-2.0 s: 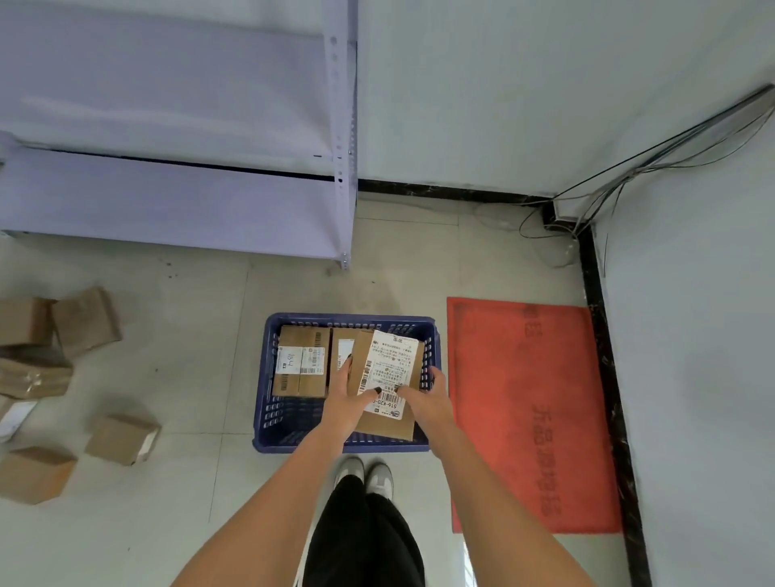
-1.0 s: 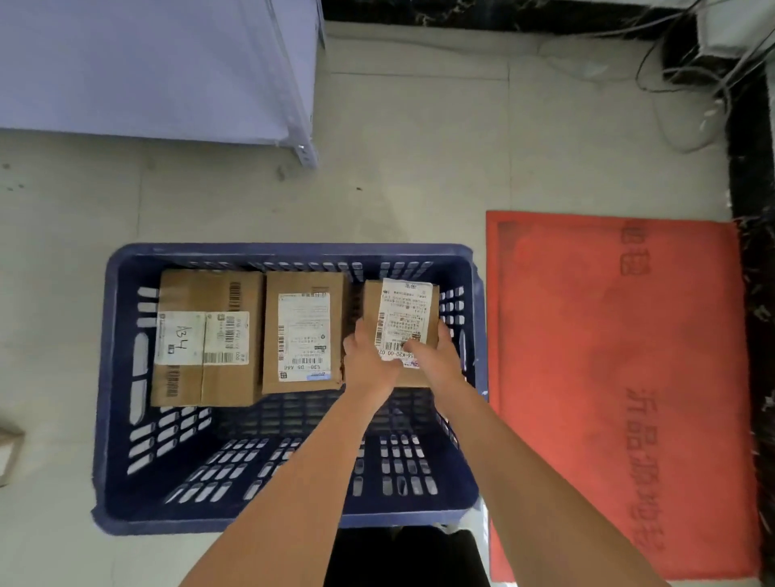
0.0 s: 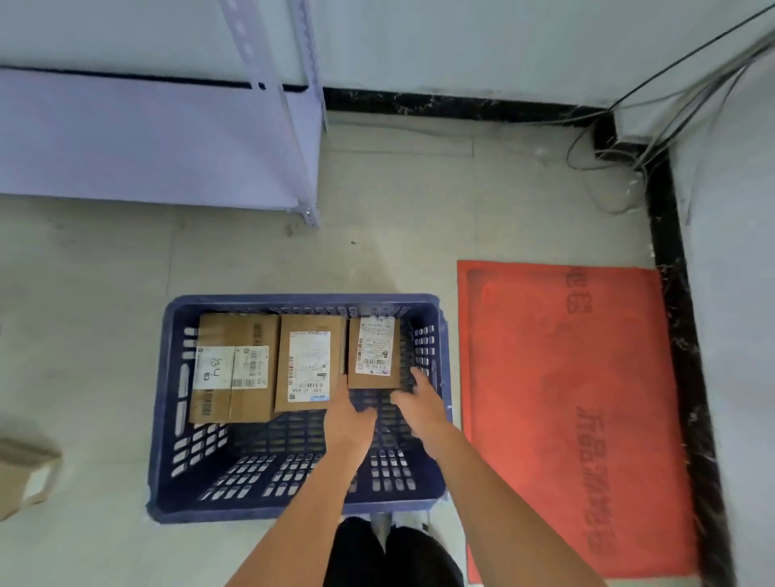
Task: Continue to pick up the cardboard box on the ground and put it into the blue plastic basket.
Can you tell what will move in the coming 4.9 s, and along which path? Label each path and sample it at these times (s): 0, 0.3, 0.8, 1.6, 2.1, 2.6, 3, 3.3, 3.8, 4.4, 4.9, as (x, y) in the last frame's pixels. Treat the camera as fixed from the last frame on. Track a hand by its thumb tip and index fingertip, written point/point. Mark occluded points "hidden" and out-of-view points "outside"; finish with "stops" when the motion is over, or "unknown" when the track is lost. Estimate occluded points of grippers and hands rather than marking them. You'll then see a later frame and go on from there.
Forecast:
left hand: (369, 410)/(346, 373) outside/(346, 489) unknown
right hand: (391, 396)/(407, 368) outside/(426, 493) unknown

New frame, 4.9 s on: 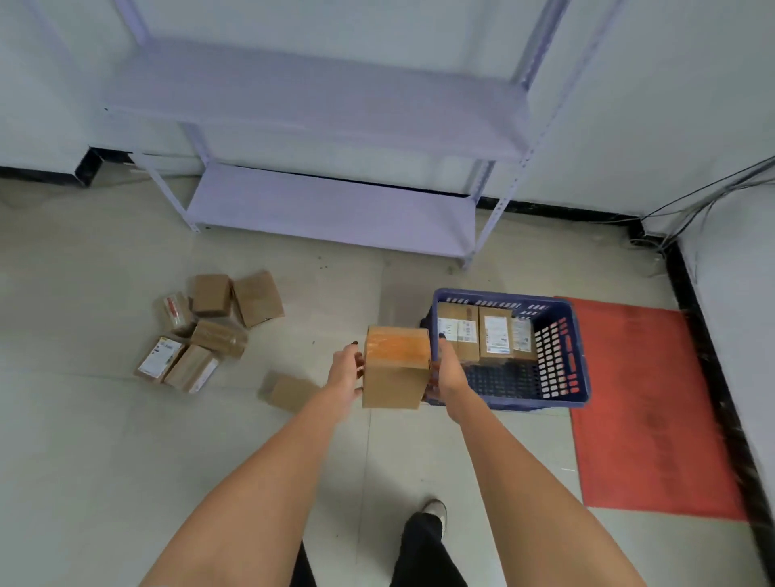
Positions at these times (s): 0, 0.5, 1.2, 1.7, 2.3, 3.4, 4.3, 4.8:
cardboard box with square white and blue label: (396, 367) (518, 358) (590, 322) (552, 322) (524, 328) stops
left hand: (357, 348)/(366, 355) (482, 350)/(502, 353) (577, 328)/(570, 308) (556, 320)/(548, 309) (525, 329)/(519, 319) (640, 376)/(607, 358) (469, 467)/(430, 427) (282, 440)/(268, 410)
right hand: (437, 338)/(423, 351) (564, 349)/(535, 355) (618, 311)/(604, 314) (568, 318)/(558, 320) (536, 320)/(531, 324) (660, 379)/(655, 359) (487, 476)/(494, 419) (294, 437)/(328, 397)

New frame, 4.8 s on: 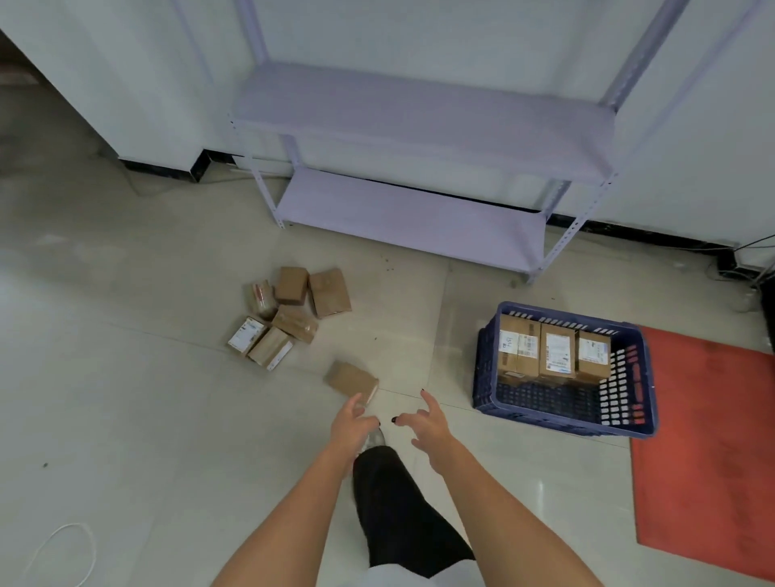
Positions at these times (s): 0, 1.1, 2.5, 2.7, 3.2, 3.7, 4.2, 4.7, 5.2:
cardboard box with wide white and blue label: (352, 381) (358, 389) (528, 430) (594, 445) (696, 443) (741, 453) (627, 398) (583, 400) (589, 399)
left hand: (378, 422)/(363, 395) (342, 383)/(337, 371) (507, 422)/(513, 421) (570, 433)/(568, 438) (685, 436)/(709, 446) (735, 450)/(728, 441) (614, 395)/(606, 385) (578, 404)/(573, 394) (581, 402)/(572, 392)
right hand: (390, 422)/(414, 391) (371, 380)/(380, 380) (589, 444)/(569, 442) (669, 468)/(646, 467) (768, 459)/(735, 455) outside (658, 406)/(650, 400) (597, 406)/(600, 400) (599, 407)/(605, 397)

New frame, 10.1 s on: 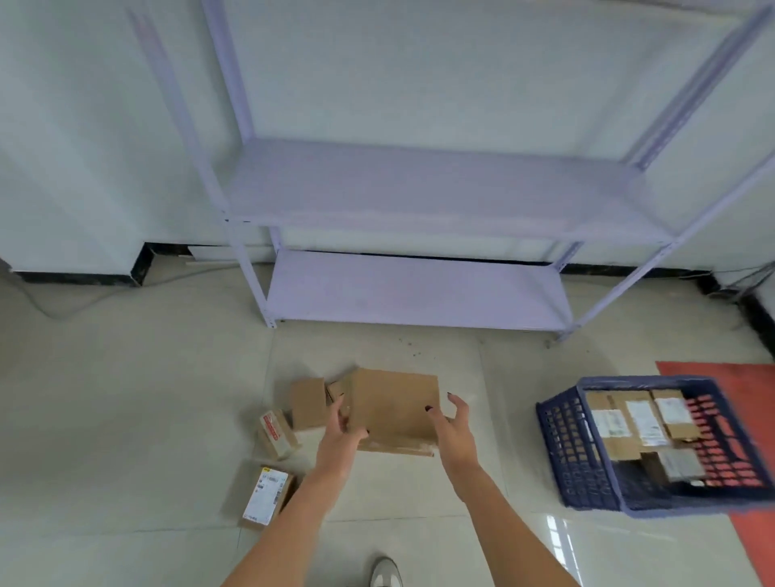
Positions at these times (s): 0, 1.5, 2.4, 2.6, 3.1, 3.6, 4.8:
clear-taped cardboard box with black-marked label: (395, 411) outside outside (756, 466) (696, 458) (703, 457) (704, 464)
left hand: (368, 431)/(351, 393) outside outside (762, 494)/(760, 478) (703, 485)/(690, 465) (712, 481)/(686, 461) outside
right hand: (430, 406)/(444, 391) outside outside outside (723, 469)/(716, 460) (726, 473)/(717, 455) outside

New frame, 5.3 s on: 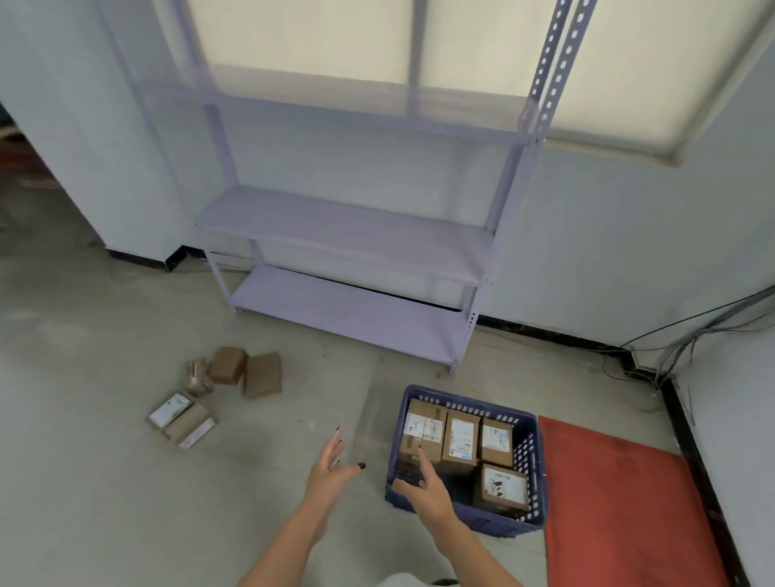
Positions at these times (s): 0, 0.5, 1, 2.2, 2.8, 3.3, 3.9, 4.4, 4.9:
cardboard box with yellow-striped tape: (190, 426) (190, 426) (190, 426) (192, 425) (155, 341) (197, 322) (329, 389) (436, 420) (463, 460)
left hand: (363, 470)/(344, 431) (208, 403)/(205, 378) (144, 354)/(151, 338) (176, 421)/(177, 421) (104, 346)/(125, 332) (135, 326)/(157, 310) (280, 401)/(292, 360) (410, 418)/(411, 387) (446, 449)/(437, 436)
right hand: (389, 481)/(416, 451) (239, 406)/(278, 387) (159, 355)/(203, 345) (198, 402)/(209, 400) (163, 317)/(155, 330) (203, 312)/(204, 331) (354, 380)/(354, 388) (462, 403)/(465, 407) (493, 460)/(502, 452)

